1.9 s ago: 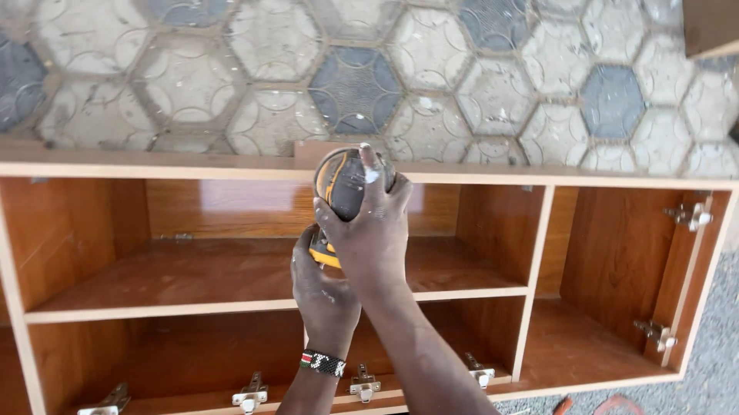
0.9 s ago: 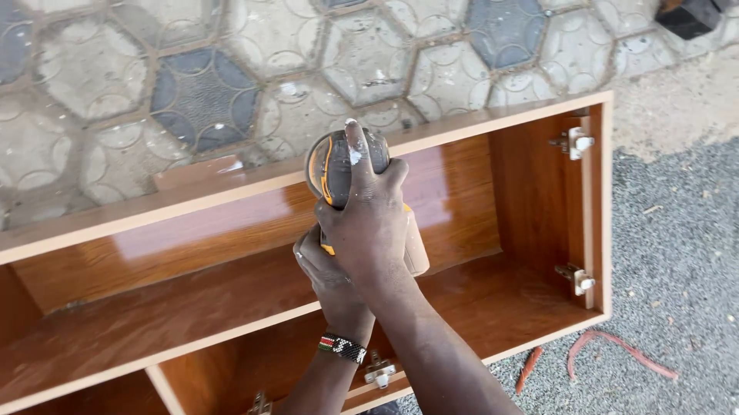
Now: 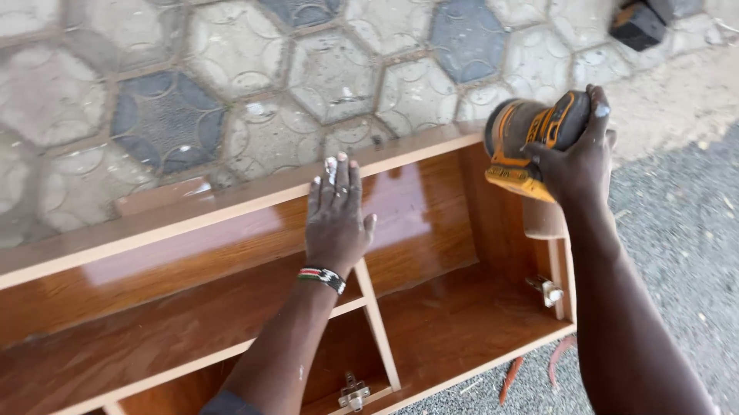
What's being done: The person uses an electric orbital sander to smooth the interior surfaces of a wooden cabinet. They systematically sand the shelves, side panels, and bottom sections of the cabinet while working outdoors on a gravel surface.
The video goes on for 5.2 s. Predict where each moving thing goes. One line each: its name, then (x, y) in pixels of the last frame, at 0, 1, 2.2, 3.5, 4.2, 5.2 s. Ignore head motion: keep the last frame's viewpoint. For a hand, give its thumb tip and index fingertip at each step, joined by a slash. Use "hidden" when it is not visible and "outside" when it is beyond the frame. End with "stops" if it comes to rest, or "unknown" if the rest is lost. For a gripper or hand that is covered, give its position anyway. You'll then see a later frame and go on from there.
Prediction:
orange and black orbital sander: (531, 144) outside outside outside outside outside
left hand: (374, 216)/(354, 162) outside outside outside outside outside
right hand: (531, 152)/(597, 86) outside outside outside outside outside

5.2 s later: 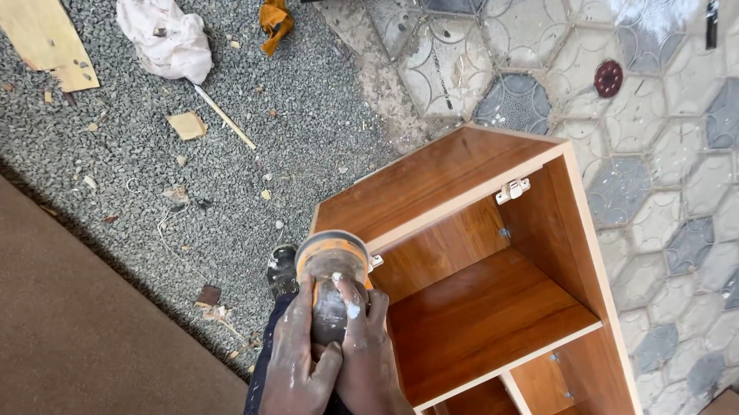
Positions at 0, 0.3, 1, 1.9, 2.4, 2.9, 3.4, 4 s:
orange and black orbital sander: (335, 288) (376, 268) (296, 308) (260, 265) (237, 253) (241, 251) (239, 247) (235, 255)
left hand: (331, 350)/(305, 275) (392, 327)/(383, 254) (307, 351)/(306, 281) (251, 266)/(255, 228) (235, 252)/(263, 213) (232, 247)/(258, 212) (228, 241)/(268, 208) (225, 248)/(265, 215)
right hand: (342, 295)/(340, 280) (396, 281)/(410, 264) (315, 362)/(317, 292) (237, 301)/(242, 274) (174, 337)/(189, 302) (172, 344)/(189, 302) (157, 348)/(183, 293) (181, 302)/(174, 299)

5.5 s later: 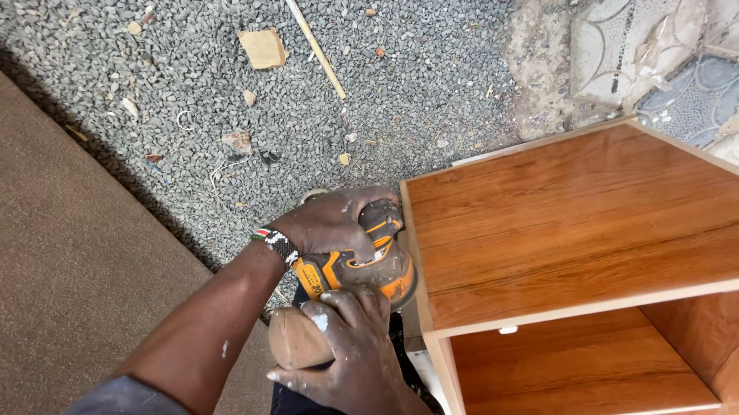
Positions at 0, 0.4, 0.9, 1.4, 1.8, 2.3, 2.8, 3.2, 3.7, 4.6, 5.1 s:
orange and black orbital sander: (364, 263) (369, 307) (373, 249) (373, 210) (371, 233) (372, 218) (364, 238) (373, 233) (371, 208) (367, 190) (373, 187)
left hand: (364, 255)/(400, 215) (367, 304)/(405, 255) (375, 244)/(386, 189) (376, 199)/(382, 182) (375, 224)/(388, 191) (375, 205)/(383, 185) (372, 224)/(390, 179) (371, 227)/(384, 179) (387, 207)/(397, 169) (392, 172)/(394, 145) (389, 167)/(392, 147)
right hand: (266, 375)/(306, 308) outside/(296, 360) (292, 346)/(320, 293) (313, 271)/(333, 246) (299, 306)/(323, 281) (316, 278)/(333, 254) (377, 269)/(391, 222) (378, 240)/(386, 172) (384, 208)/(381, 196) (368, 183)/(375, 182) (372, 176)/(373, 164)

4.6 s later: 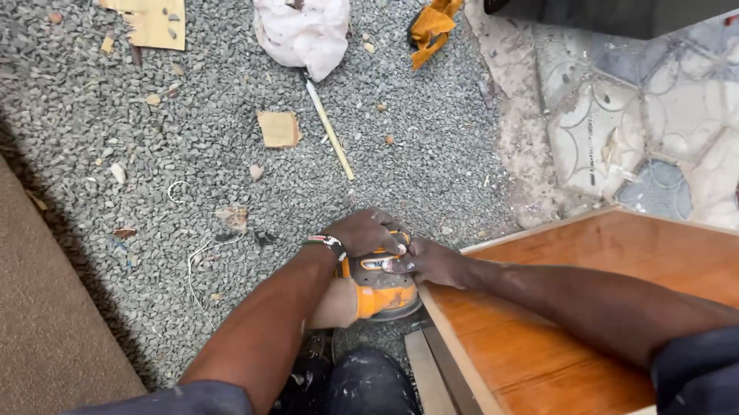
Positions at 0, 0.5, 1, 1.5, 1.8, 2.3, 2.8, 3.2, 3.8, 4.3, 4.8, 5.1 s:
orange and black orbital sander: (375, 277) (380, 275) (381, 267) (383, 278) (387, 290) (382, 310) (390, 315) (404, 373) outside outside outside outside
left hand: (405, 252)/(401, 230) (402, 247)/(399, 231) (404, 246)/(399, 218) (403, 248)/(399, 234) (412, 259)/(408, 245) (408, 275)/(401, 257) (405, 280)/(395, 253) (403, 322)/(376, 298) (410, 340)/(382, 316) outside/(480, 385) outside/(672, 394) outside
right hand: (377, 266)/(383, 267) (378, 262)/(377, 251) (382, 256)/(380, 246) (386, 263)/(384, 257) (383, 275)/(382, 264) (372, 296)/(370, 285) (377, 302)/(373, 282) (401, 351)/(404, 318) (412, 405)/(426, 359) outside outside outside

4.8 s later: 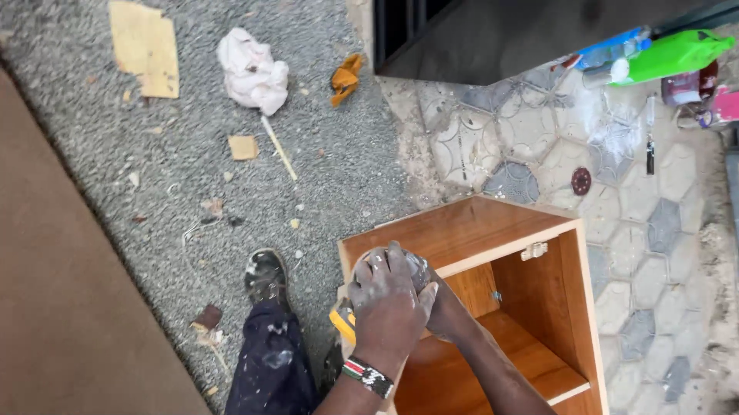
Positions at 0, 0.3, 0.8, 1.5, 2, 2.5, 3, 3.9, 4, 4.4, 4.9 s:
orange and black orbital sander: (381, 288) (462, 274) (477, 286) (623, 275) outside outside outside outside outside outside outside
left hand: (434, 288)/(391, 244) (493, 294)/(481, 243) (481, 319)/(489, 262) (625, 292)/(660, 244) outside outside outside outside outside outside outside
right hand: (395, 290)/(391, 259) (465, 285)/(466, 255) (504, 259)/(488, 249) (580, 379)/(595, 363) outside outside outside outside outside outside outside

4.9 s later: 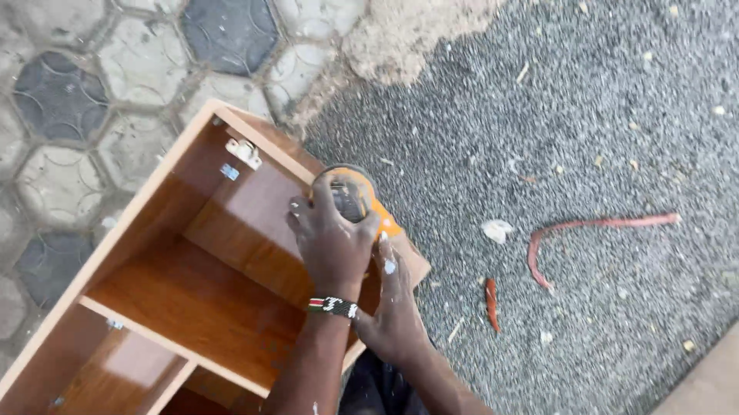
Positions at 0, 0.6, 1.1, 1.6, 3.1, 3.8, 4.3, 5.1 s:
orange and black orbital sander: (350, 207) (414, 270) (495, 272) (475, 244) (472, 255) (461, 248) (458, 251) (438, 236)
left hand: (369, 214)/(328, 176) (436, 271)/(390, 270) (522, 296)/(512, 288) (515, 261)/(534, 265) (535, 239)/(485, 243) (516, 236)/(475, 234) (523, 235)/(483, 237) (481, 223)/(448, 221)
right hand: (346, 300)/(383, 243) (411, 316)/(435, 272) (508, 294)/(511, 231) (485, 237)/(464, 202) (475, 244)/(448, 210) (461, 233)/(442, 203) (476, 229)/(459, 204) (443, 223)/(433, 200)

